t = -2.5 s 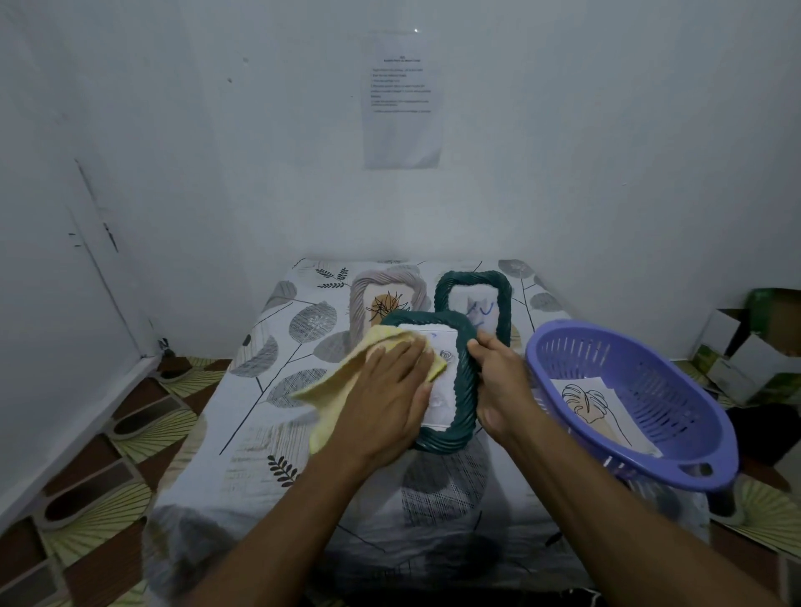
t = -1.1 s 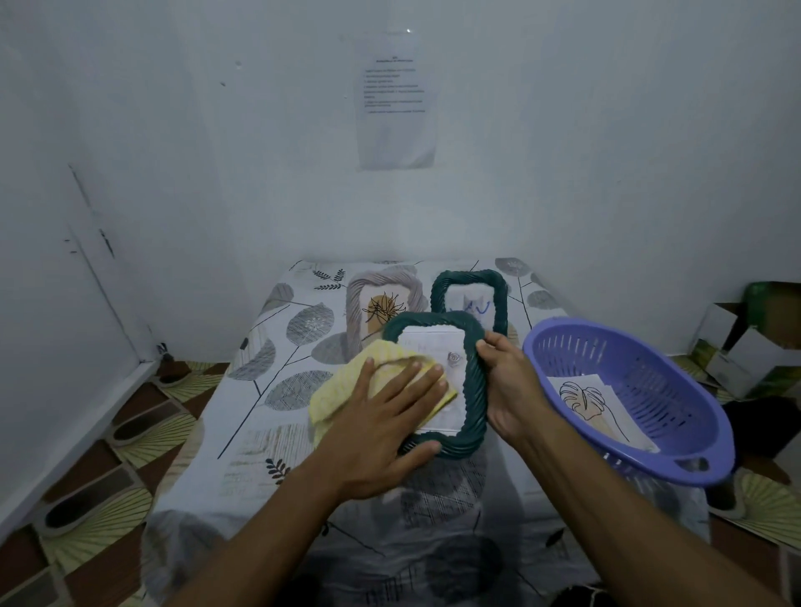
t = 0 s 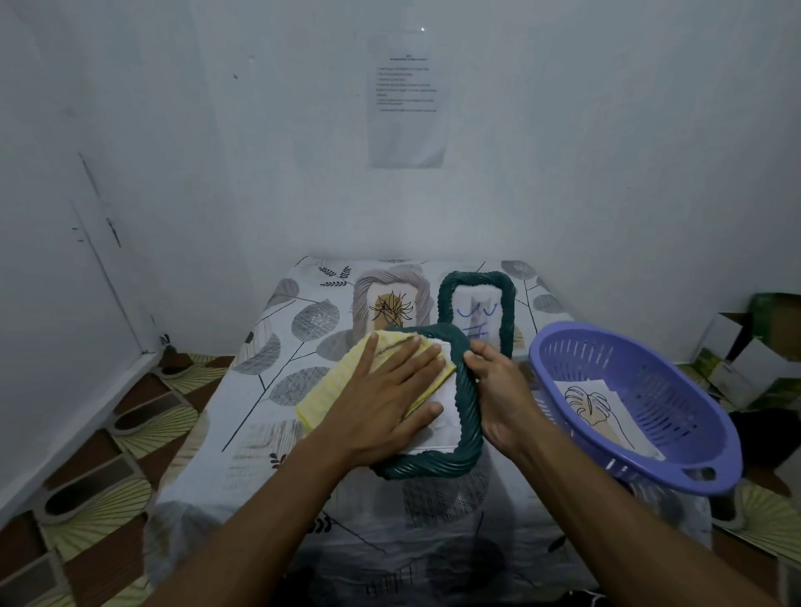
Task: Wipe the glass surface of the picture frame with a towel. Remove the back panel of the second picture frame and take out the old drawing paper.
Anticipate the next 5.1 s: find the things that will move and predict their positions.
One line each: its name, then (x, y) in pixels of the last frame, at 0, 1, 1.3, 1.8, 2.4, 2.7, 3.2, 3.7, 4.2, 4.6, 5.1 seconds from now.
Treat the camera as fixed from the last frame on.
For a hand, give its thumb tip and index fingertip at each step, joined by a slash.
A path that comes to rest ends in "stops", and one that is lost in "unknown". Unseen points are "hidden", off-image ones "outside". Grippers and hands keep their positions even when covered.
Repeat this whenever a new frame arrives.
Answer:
yellow towel: (363, 382) (338, 437) (274, 450) (273, 448) (280, 467) stops
green picture frame with rose drawing: (428, 402) (438, 403) (402, 402) (361, 389) (301, 321) stops
grey-pink picture frame: (392, 309) (392, 309) (392, 309) (392, 309) (392, 309) (392, 309) (392, 309) (392, 309) (396, 320) (387, 309) (407, 327)
left hand: (439, 401)/(444, 355) (357, 442)/(358, 412) (289, 453)/(291, 431) (279, 404)/(281, 394) (252, 291)/(273, 297) (252, 295)/(272, 302) (265, 292)/(285, 296) (316, 296)/(303, 276) (373, 285)/(377, 264) (364, 268)/(366, 250) (403, 285)/(403, 275)
right hand: (465, 355)/(447, 346) (478, 365)/(465, 358) (440, 362)/(428, 354) (394, 346)/(384, 337) (332, 295)/(321, 296) (322, 298)/(310, 295) (327, 317)/(338, 289) (396, 385)/(386, 372) (432, 405)/(431, 388) (437, 405)/(431, 389) (400, 336)/(407, 315)

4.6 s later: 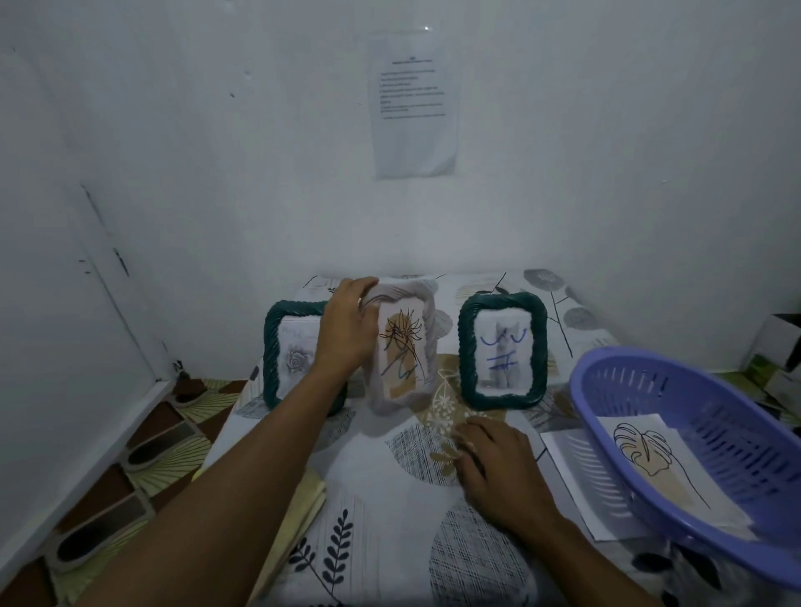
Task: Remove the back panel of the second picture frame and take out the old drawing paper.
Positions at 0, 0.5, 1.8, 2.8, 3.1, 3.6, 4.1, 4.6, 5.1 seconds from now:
grey-pink picture frame: (400, 347) (424, 376) (461, 491) (493, 491) (494, 493) (500, 490) (507, 489) (503, 490) (493, 494)
brown cardboard back panel: hidden (421, 418) (460, 489) (489, 487) (491, 488) (495, 487) (499, 471) (495, 466) (377, 465)
drawing paper with spiky orange plant: (402, 347) hidden hidden hidden hidden hidden hidden hidden (486, 485)
left hand: (372, 299)/(374, 278) (417, 324)/(417, 311) (405, 409)/(417, 409) (474, 521)/(448, 457) (461, 521)/(448, 458) (504, 484)/(462, 457) (530, 481)/(470, 439) (509, 458)/(476, 459) (348, 451)/(348, 433)
right hand: (463, 454)/(456, 433) (417, 387)/(424, 358) (505, 414)/(500, 442) (528, 512)/(526, 466) (539, 520)/(529, 477) (558, 484)/(537, 458) (544, 472)/(533, 462) (528, 458)/(520, 444) (502, 471)/(494, 459)

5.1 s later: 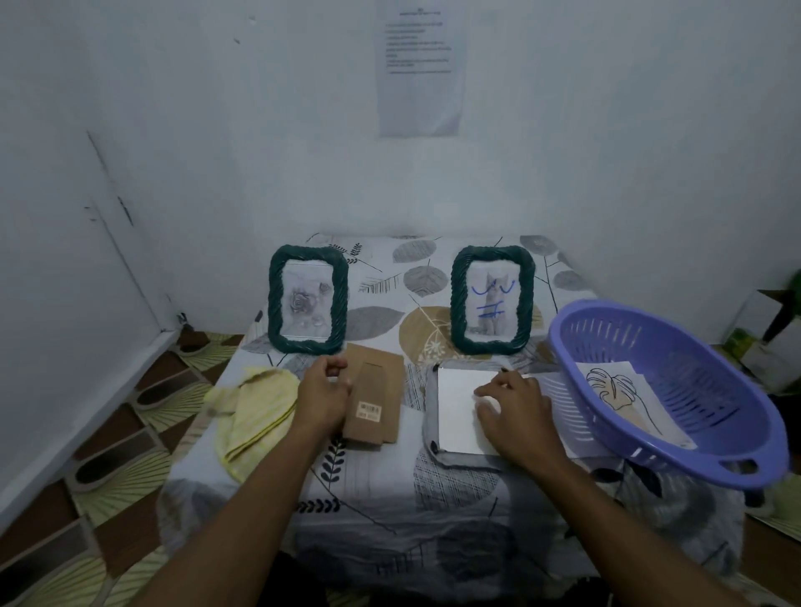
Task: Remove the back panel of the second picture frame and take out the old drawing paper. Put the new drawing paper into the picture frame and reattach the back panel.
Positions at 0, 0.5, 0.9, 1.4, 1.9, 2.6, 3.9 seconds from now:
drawing paper with spiky orange plant: (467, 411) (467, 411) (467, 411) (468, 412) (469, 408) (500, 381) (638, 403)
left hand: (345, 378)/(346, 364) (383, 401)/(376, 381) (437, 392)/(426, 384) (461, 405)/(441, 393) (455, 404)/(444, 383) (465, 367)/(466, 366) (575, 351)/(561, 330)
right hand: (482, 400)/(476, 392) (485, 407)/(478, 401) (491, 405)/(479, 400) (507, 406)/(488, 393) (504, 405)/(486, 394) (556, 363)/(565, 341) (589, 379)/(599, 378)

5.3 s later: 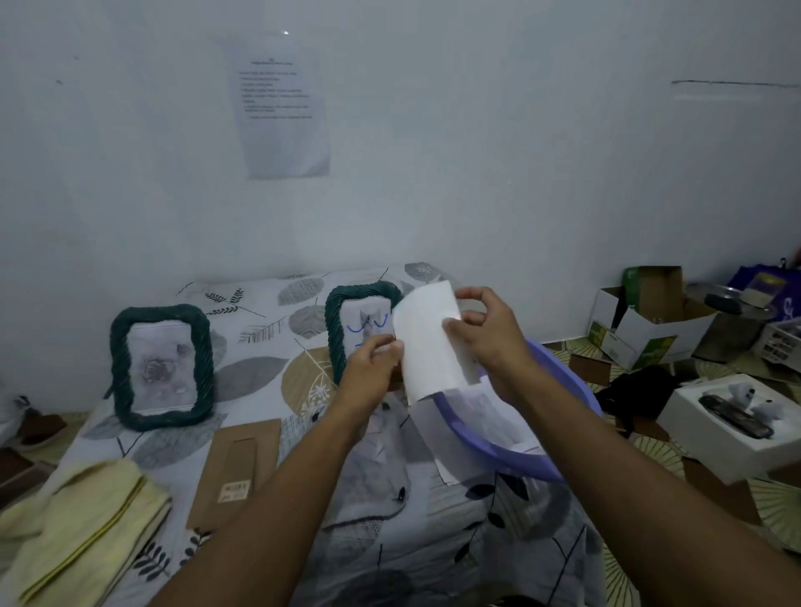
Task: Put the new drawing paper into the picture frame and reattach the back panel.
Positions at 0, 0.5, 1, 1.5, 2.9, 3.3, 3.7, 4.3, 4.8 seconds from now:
brown cardboard back panel: (235, 476) (235, 476) (235, 476) (235, 476) (297, 427) (347, 438) (350, 452) (349, 462) (349, 459)
drawing paper with monstera leaf: (433, 340) (344, 450) (333, 460) (332, 459) (314, 495) (314, 495) hidden hidden hidden
left hand: (399, 342)/(398, 335) (328, 421)/(326, 401) (319, 443)/(316, 431) (319, 440)/(315, 428) (303, 413)/(276, 426) (312, 426)/(310, 410) (315, 444)/(311, 421) (314, 453)/(311, 471) (323, 445)/(303, 418)
right hand: (447, 321)/(455, 297) (367, 429)/(374, 402) (359, 442)/(365, 421) (360, 445)/(365, 424) (333, 403)/(336, 391) (380, 413)/(371, 399) (383, 426)/(375, 410) (372, 439)/(363, 437) (364, 432)/(377, 403)

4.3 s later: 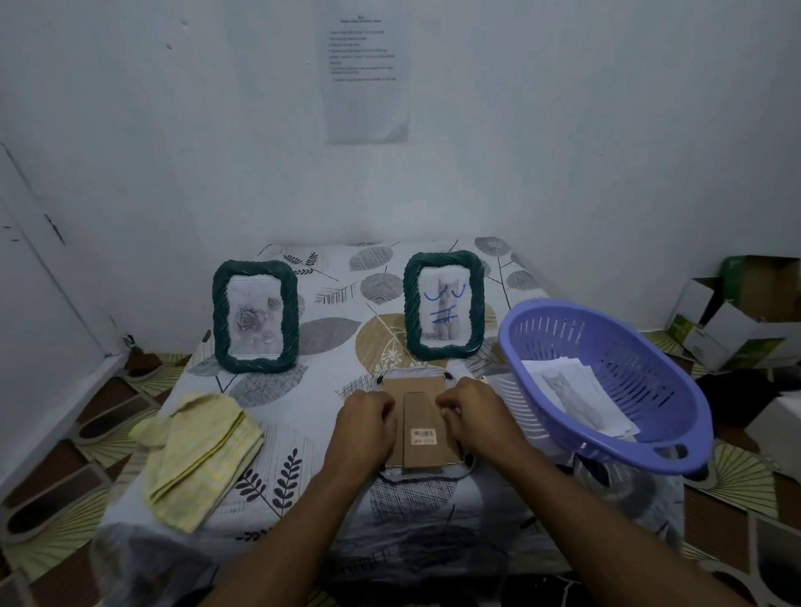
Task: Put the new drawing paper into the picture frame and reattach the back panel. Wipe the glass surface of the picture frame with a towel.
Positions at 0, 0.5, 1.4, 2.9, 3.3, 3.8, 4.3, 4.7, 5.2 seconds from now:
grey-pink picture frame: (422, 426) (422, 426) (422, 426) (420, 424) (421, 419) (402, 383) (399, 387) (393, 384) (378, 402)
brown cardboard back panel: (421, 424) (420, 422) (420, 423) (420, 425) (423, 418) (399, 360) hidden hidden hidden
drawing paper with monstera leaf: hidden hidden hidden hidden hidden hidden (395, 390) (384, 387) (361, 403)
left hand: (391, 411)/(389, 427) (399, 405)/(378, 378) (395, 409)/(386, 375) (397, 464)/(390, 446) (446, 417)/(425, 398) (421, 366)/(399, 357) (359, 380)/(378, 356) (346, 377)/(364, 378) (243, 426)/(215, 426)
right hand: (447, 405)/(436, 403) (438, 398)/(450, 371) (439, 397)/(445, 374) (456, 464)/(454, 449) (480, 413)/(465, 397) (465, 343)/(438, 348) (446, 377)/(432, 372) (434, 360)/(432, 354) (412, 368)/(412, 363)

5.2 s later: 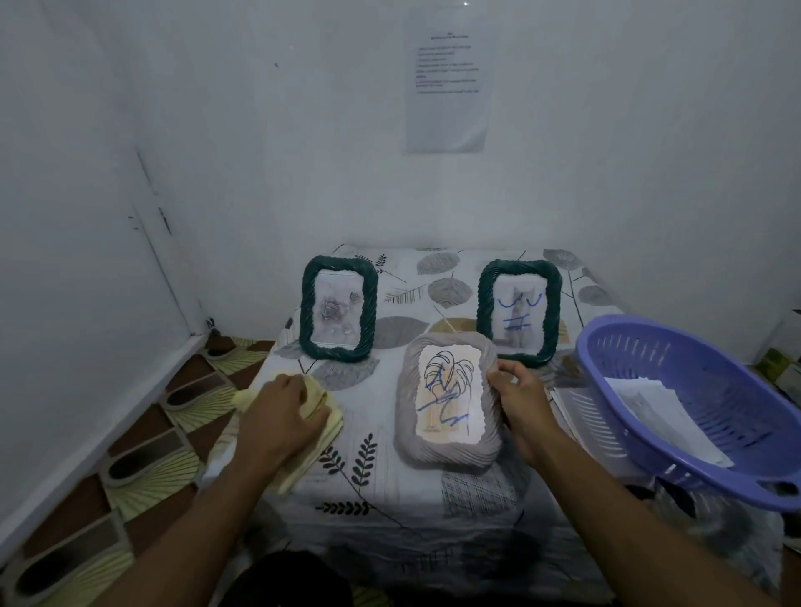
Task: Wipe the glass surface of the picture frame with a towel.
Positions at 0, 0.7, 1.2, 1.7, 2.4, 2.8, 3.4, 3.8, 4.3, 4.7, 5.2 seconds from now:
yellow towel: (290, 428) (338, 380) (405, 384) (406, 391) (428, 398) (427, 430) (429, 412) (431, 421) (452, 385) (422, 429) (377, 427)
grey-pink picture frame: (448, 400) (452, 374) (488, 373) (481, 368) (484, 342) (491, 341) (481, 345) (490, 342) (480, 356) (492, 360) (496, 375)
drawing paper with monstera leaf: (449, 394) (451, 370) (490, 368) (482, 364) (485, 335) (492, 339) (481, 341) (490, 338) (503, 352) (492, 357) (495, 370)
left hand: (326, 406)/(303, 402) (379, 289)/(386, 307) (485, 391)/(490, 342) (467, 383)/(472, 337) (490, 414)/(504, 369) (464, 418)/(471, 373) (467, 378)/(458, 336) (484, 395)/(466, 342) (493, 359)/(502, 313) (454, 418)/(461, 374) (398, 424)/(395, 390)
right hand: (487, 370)/(485, 365) (494, 343)/(491, 335) (528, 339)/(520, 334) (524, 344)/(515, 338) (534, 318)/(525, 310) (543, 312)/(536, 305) (529, 318)/(521, 309) (541, 316)/(530, 308) (532, 328)/(517, 320) (540, 333)/(531, 326) (544, 348)/(536, 339)

